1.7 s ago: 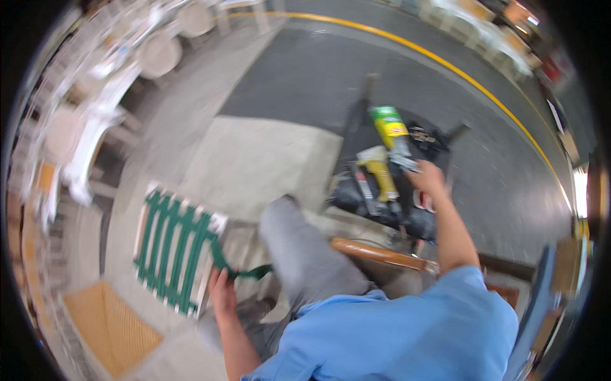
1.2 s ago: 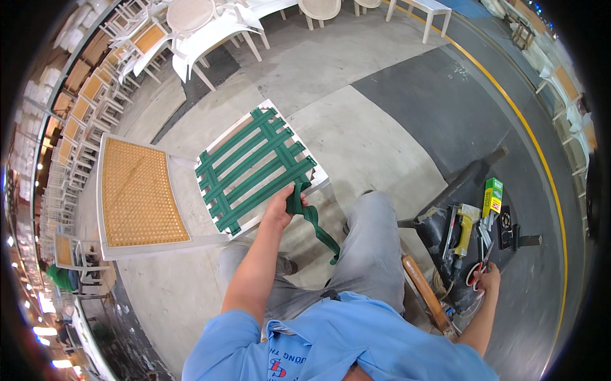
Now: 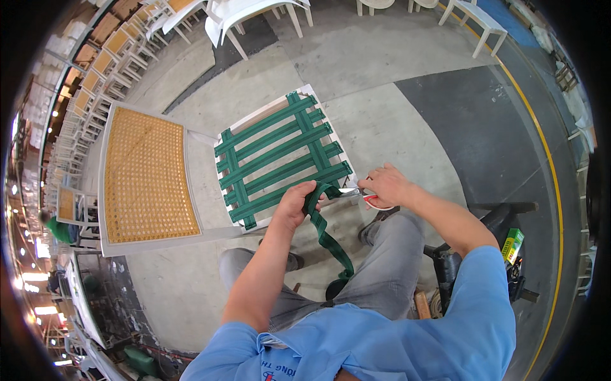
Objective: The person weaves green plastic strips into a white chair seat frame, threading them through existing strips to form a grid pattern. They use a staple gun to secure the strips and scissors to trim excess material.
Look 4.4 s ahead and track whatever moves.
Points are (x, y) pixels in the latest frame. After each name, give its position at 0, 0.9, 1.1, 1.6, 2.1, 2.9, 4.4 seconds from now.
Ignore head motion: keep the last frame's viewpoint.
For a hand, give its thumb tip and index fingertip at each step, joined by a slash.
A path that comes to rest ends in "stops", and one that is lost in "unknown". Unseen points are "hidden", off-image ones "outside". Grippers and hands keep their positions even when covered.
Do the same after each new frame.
red and white handled scissors: (364, 195) (479, 253) (492, 303) (483, 311) stops
long green webbing strip: (320, 221) (291, 243) (297, 242) (325, 243) (300, 223) (289, 258) (314, 235)
left hand: (313, 180)/(320, 184) (291, 220)/(291, 221) (301, 224)/(298, 225) (319, 233)/(318, 234) (273, 200)/(285, 199) (263, 233)/(275, 222) (315, 260)/(311, 249)
right hand: (369, 204)/(366, 188) (474, 251)/(488, 248) (487, 303)/(497, 305) (494, 295)/(506, 290) (308, 252)/(313, 234) (306, 282)/(308, 285) (304, 199)/(308, 195)

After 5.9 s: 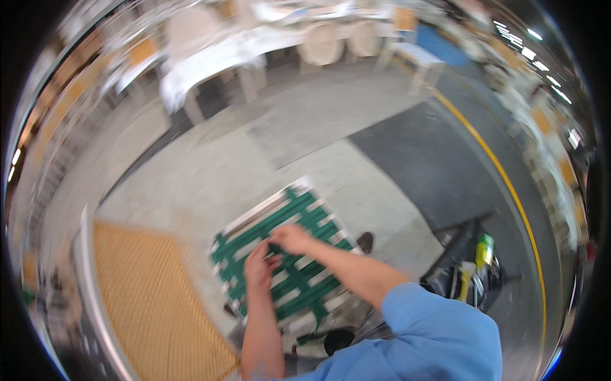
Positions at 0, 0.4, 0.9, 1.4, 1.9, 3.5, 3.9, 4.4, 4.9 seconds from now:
yellow pneumatic staple gun: (464, 283) (464, 283) (464, 283) (464, 283) (464, 283) hidden (466, 277) (469, 273) (335, 222)
long green webbing strip: (296, 278) (288, 270) (282, 270) (282, 263) (283, 263) hidden hidden (288, 272) (287, 274)
left hand: (264, 244)/(268, 239) (248, 234)/(251, 230) (247, 236)/(254, 233) (247, 221)/(249, 221) (251, 217)/(254, 220) unknown
right hand: (270, 239)/(276, 242) (261, 225)/(264, 224) (255, 219)/(256, 219) (259, 220)/(260, 216) (260, 216)/(259, 212) (420, 220)/(419, 217) (460, 282)/(470, 276) (464, 278)/(468, 266) (325, 205)/(328, 204)

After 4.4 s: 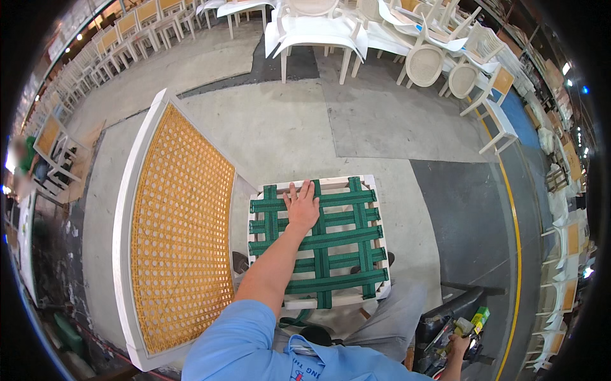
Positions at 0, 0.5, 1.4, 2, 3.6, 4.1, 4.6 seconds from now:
yellow pneumatic staple gun: (459, 333) (394, 228) (326, 191) (320, 194) (448, 341) (449, 334) (450, 329)
long green webbing strip: (321, 253) (323, 256) (326, 261) (328, 265) (333, 293) stops
right hand: (452, 336)/(460, 328) (393, 210)/(392, 210) (317, 178)/(323, 186) (312, 182)/(318, 190) (454, 326)/(449, 326) (455, 322)/(455, 320) (451, 324)/(454, 328)

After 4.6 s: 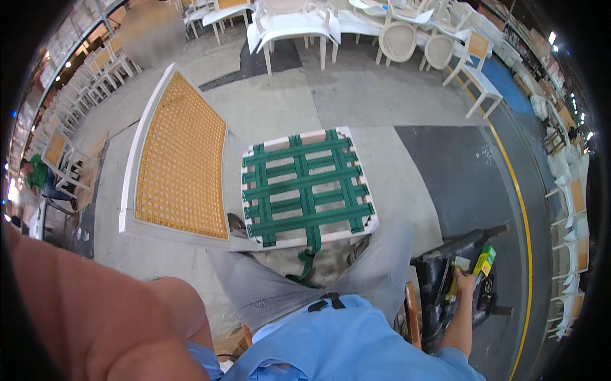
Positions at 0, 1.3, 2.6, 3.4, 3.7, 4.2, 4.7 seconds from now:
long green webbing strip: (308, 208) (316, 212) (315, 217) (313, 220) (311, 226) (310, 244) (313, 249)
right hand: (456, 271)/(461, 276) (415, 240)/(416, 231) (321, 244)/(323, 237) (328, 219)/(316, 222) (330, 216)/(319, 218) (332, 220)/(322, 222) (330, 216)/(321, 218)

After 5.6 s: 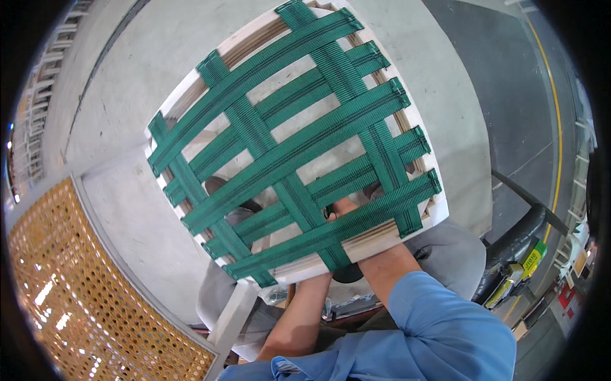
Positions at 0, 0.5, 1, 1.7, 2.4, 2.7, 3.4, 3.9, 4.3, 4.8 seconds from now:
yellow pneumatic staple gun: (506, 284) (506, 284) (498, 277) (411, 319) (374, 282) (368, 283) (420, 319) (386, 285) (376, 278) (362, 280)
long green webbing strip: (310, 219) (317, 214) (317, 193) (340, 188) (340, 195) (340, 195) (349, 208) (317, 253) (318, 249) (316, 248)
left hand: (315, 217)/(330, 215) (328, 196)/(336, 193) (316, 183)/(324, 186) (339, 189)/(339, 194) (341, 198)/(342, 201) (342, 198)/(344, 204) (361, 243)/(367, 228) (315, 217)/(331, 215) (316, 211)/(334, 207) (314, 214)/(332, 213)
right hand: (336, 165)/(323, 167) (344, 252)/(349, 245) (491, 282)/(499, 278) (392, 325)/(400, 299) (353, 283)/(363, 264) (346, 287)/(354, 265) (401, 315)/(407, 296) (363, 282)/(372, 262) (353, 276)/(363, 257) (341, 280)/(353, 259)

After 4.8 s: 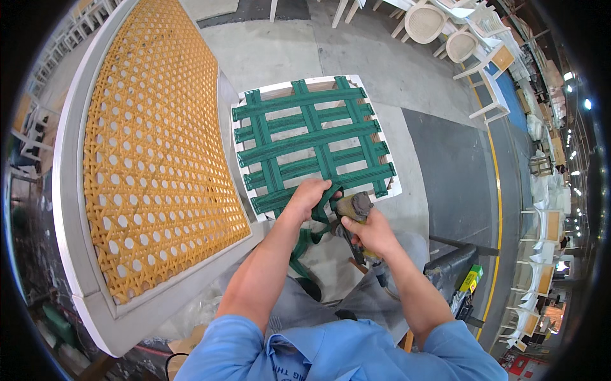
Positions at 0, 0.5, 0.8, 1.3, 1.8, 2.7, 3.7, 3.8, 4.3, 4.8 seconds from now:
red and white handled scissors: hidden hidden (436, 329) (436, 329) (437, 326) (382, 235) (462, 304) (456, 322) (465, 348) (465, 348)
yellow pneumatic staple gun: (356, 221) (469, 252) (462, 296) (461, 287) stops
long green webbing strip: (320, 211) (315, 230) (315, 229) (313, 235) (322, 242) (314, 240) (319, 246) (328, 241) (418, 248) (338, 301)
left hand: (330, 180)/(338, 187) (329, 206)/(320, 199) (321, 216)/(321, 211) (317, 220)/(315, 212) (324, 227)/(320, 223) (326, 208)/(329, 214) (317, 216)/(318, 213) (329, 211)/(330, 209) (429, 206)/(434, 205) outside
right hand: (343, 219)/(348, 213) (464, 245)/(463, 240) (466, 281)/(461, 282) (460, 290)/(457, 293) (433, 328)/(443, 325) (375, 241)/(376, 222) (451, 293)/(461, 296) (453, 317)/(456, 323) (441, 289)/(448, 280) (357, 237)/(355, 222)

